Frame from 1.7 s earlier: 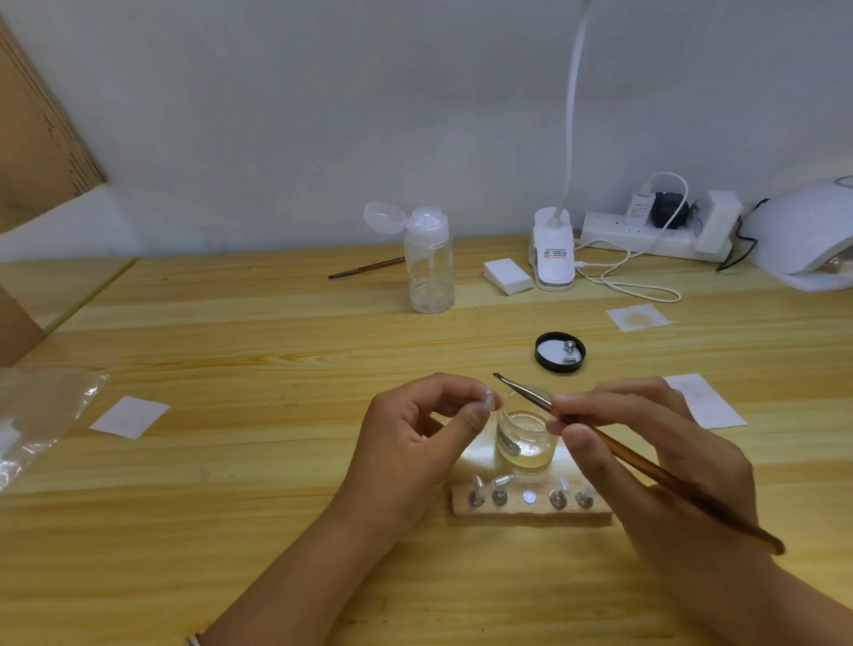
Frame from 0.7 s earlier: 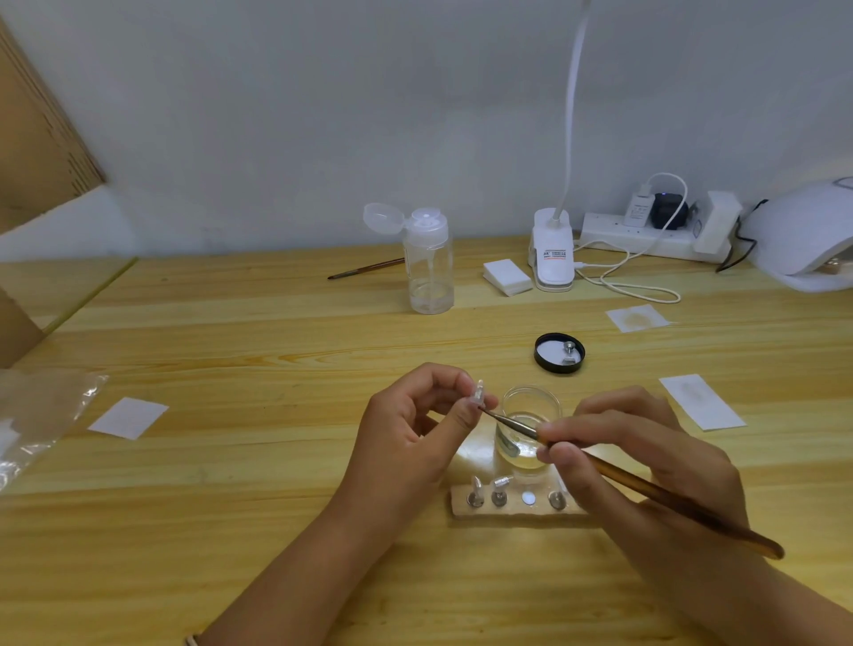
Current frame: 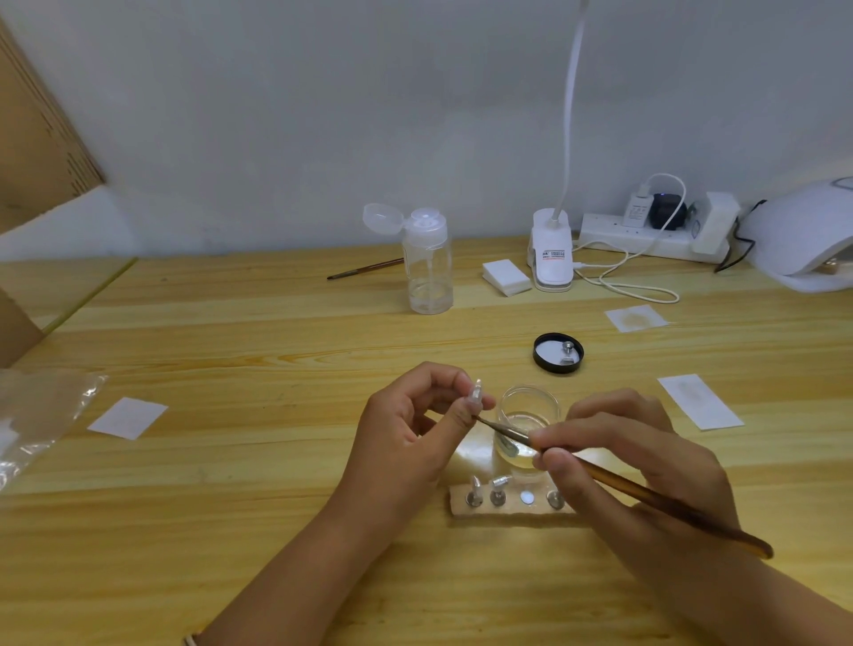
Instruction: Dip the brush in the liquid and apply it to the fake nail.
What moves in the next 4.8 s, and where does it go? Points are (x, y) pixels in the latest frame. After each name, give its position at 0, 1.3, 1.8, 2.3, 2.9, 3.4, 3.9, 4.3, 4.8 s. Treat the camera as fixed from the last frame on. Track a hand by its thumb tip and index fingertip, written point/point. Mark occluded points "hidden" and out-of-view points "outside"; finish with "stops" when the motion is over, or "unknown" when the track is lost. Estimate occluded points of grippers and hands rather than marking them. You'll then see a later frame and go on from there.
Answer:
brown-handled nail brush: (624, 485) (675, 410) (672, 408) (673, 407) (673, 406) (671, 407) (668, 407) stops
fake nail on metal stud: (476, 396) (530, 445) (479, 397) (463, 391) (466, 393) (521, 448) (542, 466) (547, 492) (542, 494)
left hand: (479, 395)/(476, 398) (523, 449)/(530, 440) (468, 393)/(487, 400) (443, 382)/(470, 396) (460, 398)/(459, 387) (525, 459)/(540, 433) (548, 474)/(555, 468) (557, 495)/(552, 487) (542, 499)/(541, 493)
right hand: (555, 452)/(537, 434) (622, 375)/(604, 364) (624, 375)/(602, 366) (621, 375)/(602, 364) (620, 372)/(603, 366) (618, 374)/(597, 365) (616, 375)/(597, 368) stops

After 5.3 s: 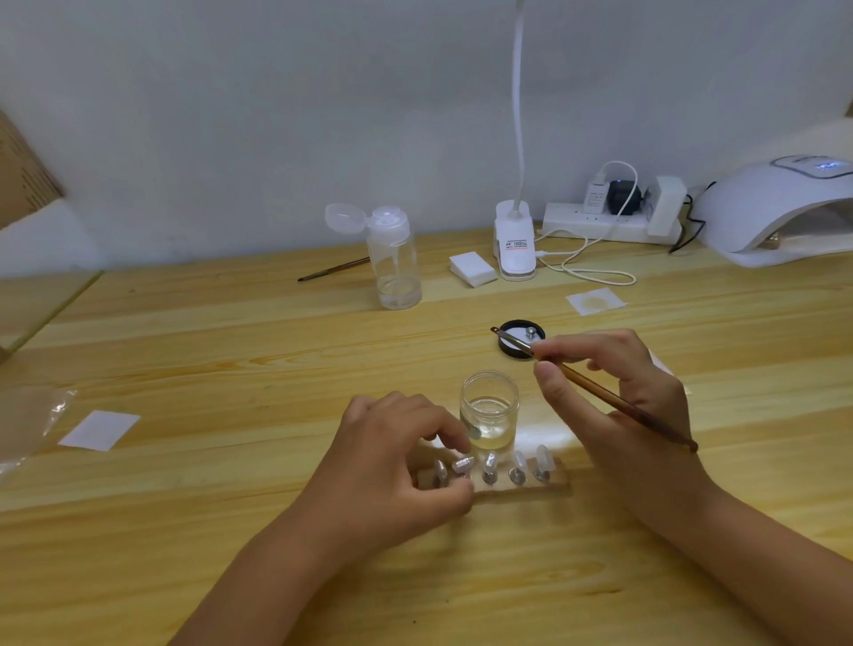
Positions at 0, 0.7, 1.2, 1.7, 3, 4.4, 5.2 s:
brown-handled nail brush: (594, 388) (613, 378) (616, 422) (620, 472) (603, 454) (617, 462) (610, 459)
fake nail on metal stud: (464, 468) (468, 471) (458, 421) (461, 419) (456, 412) stops
left hand: (476, 486)/(471, 459) (477, 460)/(472, 461) (468, 431)/(463, 424) (461, 430)/(460, 418) (464, 423)/(465, 417) (461, 417)/(464, 407) (458, 419)/(468, 405)
right hand: (536, 374)/(532, 351) (553, 369)/(535, 362) unknown

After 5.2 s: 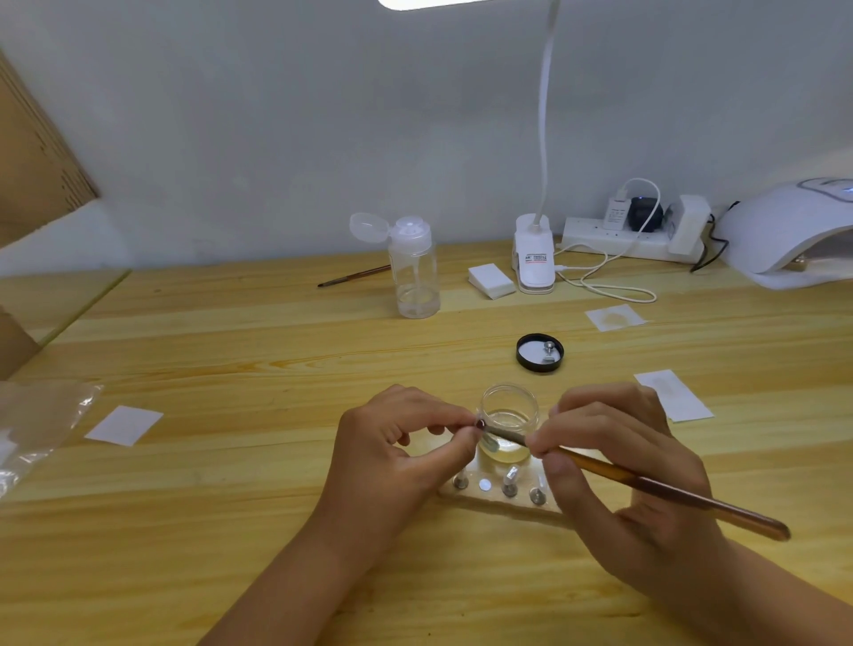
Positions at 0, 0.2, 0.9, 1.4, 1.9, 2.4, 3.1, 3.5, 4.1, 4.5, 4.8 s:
brown-handled nail brush: (634, 480) (643, 473) (646, 479) (626, 464) (656, 419) (621, 388) (626, 394) (641, 417) (599, 401) (577, 397) (578, 396)
fake nail on metal stud: (478, 425) (478, 424) (470, 413) (473, 413) (484, 444) (497, 481) (488, 500) stops
fake nail on metal stud: (461, 481) (461, 481) (461, 481) (461, 481) (461, 481) (461, 481) (465, 476) (472, 481) (470, 471) (469, 459) (472, 449)
left hand: (480, 432)/(490, 418) (480, 434)/(490, 422) (472, 424)/(476, 410) (477, 423)/(481, 413) (487, 454)/(488, 440) (498, 489)/(502, 473) (465, 486)/(469, 477) (477, 486)/(482, 487) (463, 478)/(474, 479) (468, 464)/(474, 464) (465, 454)/(475, 455)
right hand: (549, 444)/(532, 444) (551, 433)/(535, 432) (556, 436)/(538, 440) (545, 432)/(532, 418) (583, 394)/(571, 381) (573, 380)/(563, 365) (572, 385)/(563, 370) (576, 401)/(565, 391) (546, 407)/(540, 410) (534, 413)/(527, 412) (532, 411)/(529, 412)

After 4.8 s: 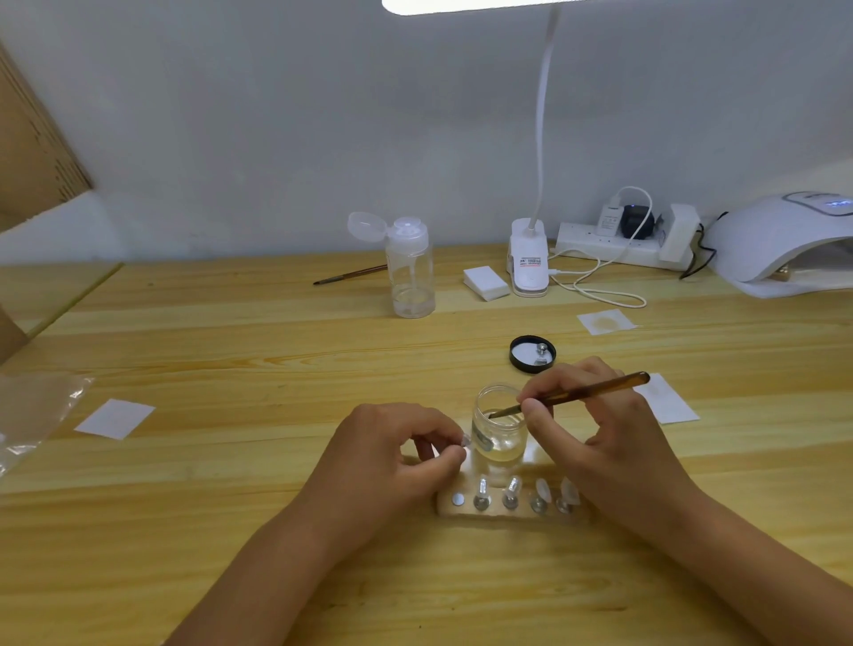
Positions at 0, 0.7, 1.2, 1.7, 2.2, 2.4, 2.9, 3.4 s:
brown-handled nail brush: (569, 396) (620, 396) (620, 435) (631, 442) (624, 449) (632, 442) stops
fake nail on metal stud: (465, 445) (472, 431) (472, 423) (471, 420) (469, 418) (472, 423) (474, 421) (472, 416)
left hand: (458, 451)/(468, 452) (464, 440)/(474, 439) (468, 428)/(481, 427) (468, 427)/(481, 422) (467, 425)/(481, 414) (472, 428)/(483, 427) (470, 430)/(483, 427) (465, 422)/(480, 419)
right hand: (525, 410)/(521, 411) (559, 394)/(551, 392) (541, 422)/(534, 424) (551, 428)/(541, 428) (548, 432)/(534, 428) (554, 423)/(542, 418) (550, 430)/(540, 430) (553, 433)/(543, 436)

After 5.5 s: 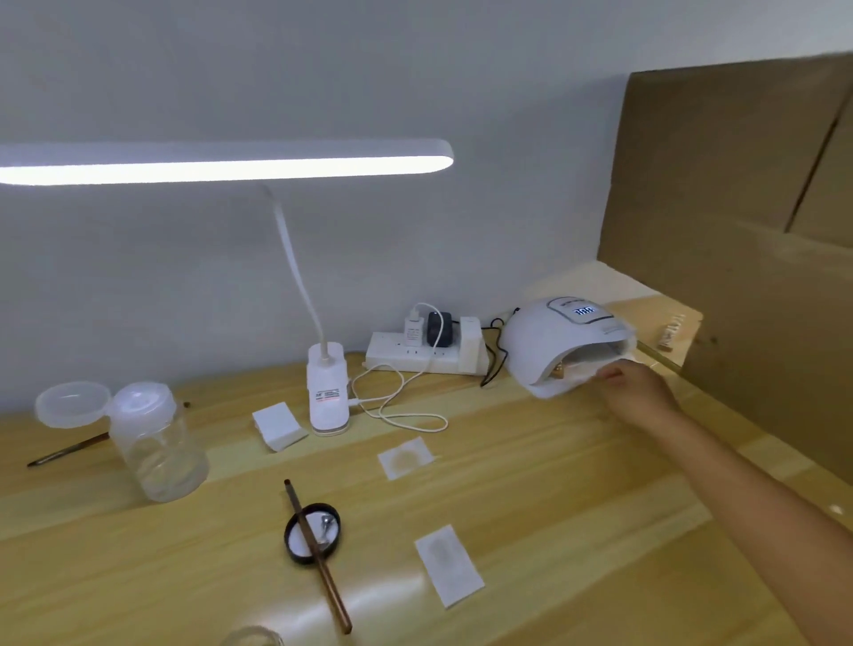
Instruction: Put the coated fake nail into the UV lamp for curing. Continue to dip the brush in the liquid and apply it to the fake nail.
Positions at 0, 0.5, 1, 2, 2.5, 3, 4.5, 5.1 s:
brown-handled nail brush: (317, 555) (317, 555) (317, 555) (317, 555) (317, 555) (317, 555) (358, 526) (353, 533)
fake nail on metal stud: outside outside outside outside outside outside (347, 639) (240, 523)
wooden holder strip with fake nails: (562, 369) hidden hidden hidden (651, 332) stops

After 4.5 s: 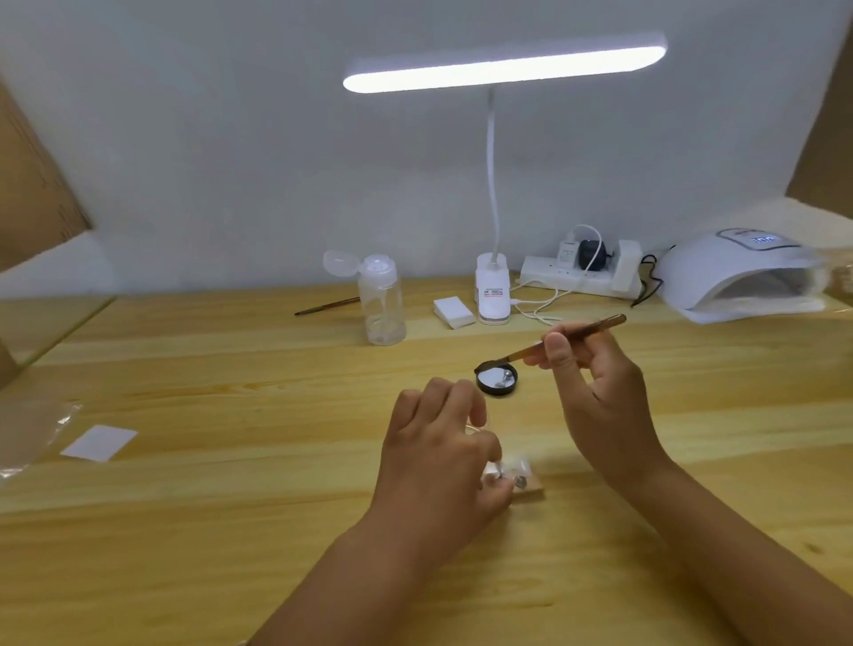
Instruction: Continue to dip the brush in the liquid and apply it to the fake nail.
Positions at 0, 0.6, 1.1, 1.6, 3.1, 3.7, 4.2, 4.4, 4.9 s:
brown-handled nail brush: (550, 344) (542, 354) (541, 372) (542, 376) (561, 387) (581, 383) (579, 386) (587, 385) (533, 440)
fake nail on metal stud: (498, 473) (436, 364) (408, 399) (422, 421) (436, 426) (435, 425) (435, 425) (436, 424) (443, 419)
left hand: (514, 487)/(492, 470) (449, 353)/(451, 350) (413, 397)/(413, 390) (420, 414)/(422, 407) (420, 428)/(429, 419) (422, 428)/(428, 420) (422, 429)/(426, 421) (422, 427)/(428, 418) (424, 420)/(429, 414)
right hand: (551, 334)/(541, 338) (527, 354)/(536, 349) (518, 364)/(504, 370) (500, 376)/(494, 387) (515, 389)/(509, 402) (528, 384)/(521, 398) (529, 387)/(523, 403) (539, 380)/(529, 393) (478, 414)/(465, 408)

